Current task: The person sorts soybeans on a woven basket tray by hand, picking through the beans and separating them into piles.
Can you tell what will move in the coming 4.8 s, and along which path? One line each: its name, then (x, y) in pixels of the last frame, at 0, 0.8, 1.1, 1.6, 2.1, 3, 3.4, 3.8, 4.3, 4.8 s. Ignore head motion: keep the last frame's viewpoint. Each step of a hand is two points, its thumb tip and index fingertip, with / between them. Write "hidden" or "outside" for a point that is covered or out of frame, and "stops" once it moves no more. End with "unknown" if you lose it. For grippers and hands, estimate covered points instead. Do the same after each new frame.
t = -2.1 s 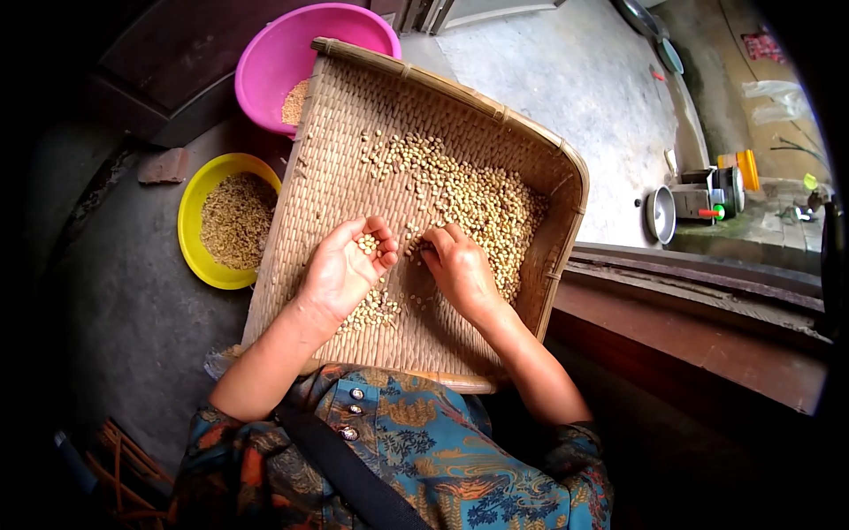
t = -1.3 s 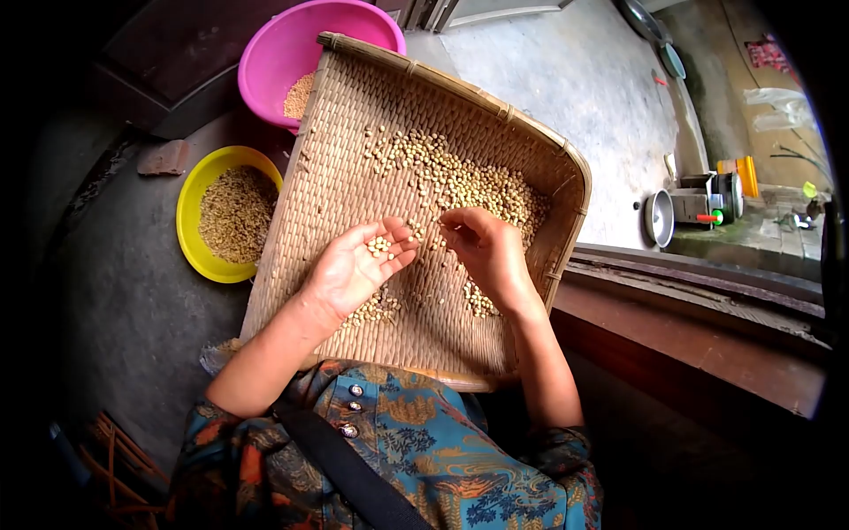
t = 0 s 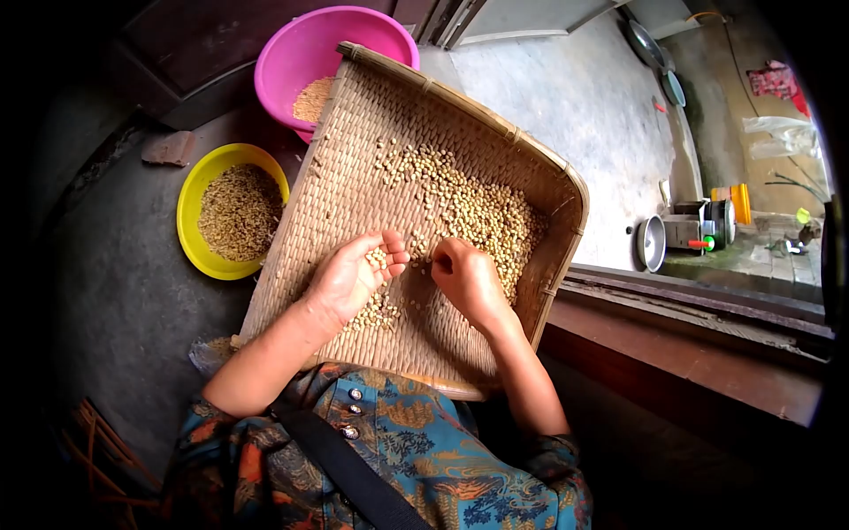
handful of soybeans: (377, 258) (374, 254) (373, 253) (383, 259) (381, 257) (348, 227) (361, 252) (378, 264) (366, 254) (363, 253)
left hand: (377, 236)/(392, 236) (372, 231)/(389, 231) (372, 231)/(388, 230) (380, 238)/(400, 238) (376, 235)/(395, 237) (341, 206)/(359, 202) (357, 230)/(373, 228) (376, 243)/(395, 242) (362, 233)/(380, 233) (355, 230)/(374, 230)
right hand: (438, 265)/(442, 255) (427, 240)/(433, 235) (446, 242)/(444, 236) (460, 236)/(459, 225) (451, 257)/(455, 249) (456, 294)/(454, 279) (449, 263)/(448, 260) (430, 268)/(431, 255) (436, 243)/(437, 237) (418, 247)/(416, 242)

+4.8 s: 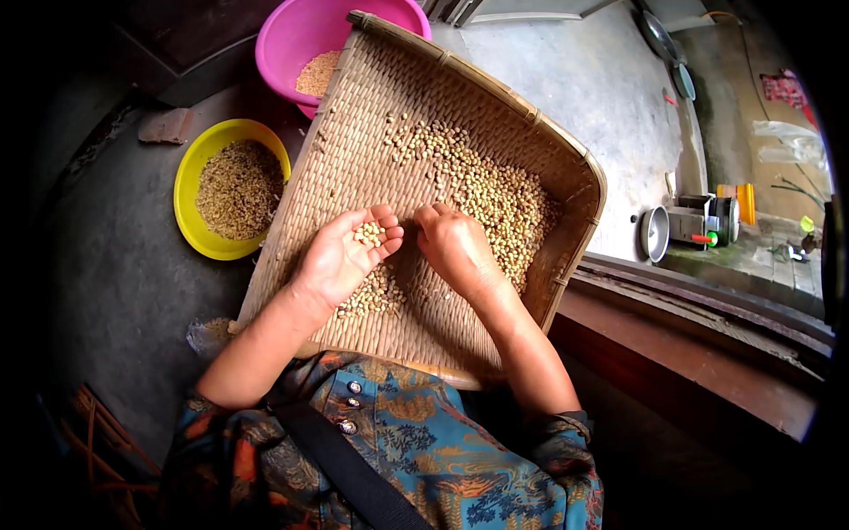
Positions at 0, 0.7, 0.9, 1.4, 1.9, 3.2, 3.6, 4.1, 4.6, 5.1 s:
handful of soybeans: (370, 235) (373, 235) (375, 240) (385, 248) (363, 225) (409, 261) (402, 255) (399, 252) (397, 245) (394, 244)
left hand: (362, 210)/(382, 211) (367, 210)/(386, 213) (370, 215)/(389, 218) (380, 223)/(401, 227) (354, 199)/(372, 199) (409, 235)/(428, 237) (402, 232)/(422, 234) (397, 229)/(418, 229) (390, 221)/(414, 220) (385, 220)/(411, 220)
right hand: (428, 229)/(426, 224) (437, 260)/(439, 253) (441, 263)/(442, 258) (437, 254)/(440, 242) (477, 238)/(473, 226) (499, 231)/(498, 218) (465, 241)/(465, 229) (466, 219)/(468, 221) (448, 203)/(450, 179) (446, 187)/(448, 181)

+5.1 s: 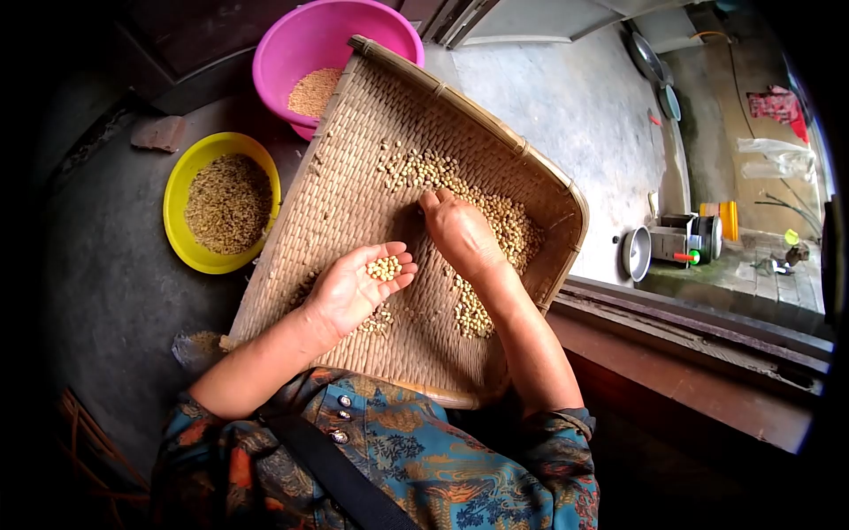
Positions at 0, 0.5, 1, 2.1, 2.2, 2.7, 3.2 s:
handful of soybeans: (385, 269) (383, 265) (377, 262) (380, 264) (379, 265) (373, 255) (328, 225)
left hand: (377, 245)/(401, 246) (376, 243)/(402, 242) (371, 239)/(394, 235) (375, 241)/(396, 243) (376, 240)/(396, 242) (365, 231)/(386, 230) (317, 204)/(335, 197)
right hand: (435, 214)/(437, 208) (440, 239)/(439, 231) (415, 238)/(416, 226) (439, 201)/(438, 194) (436, 200)/(437, 193) (445, 206)/(444, 195) (470, 246)/(465, 236)

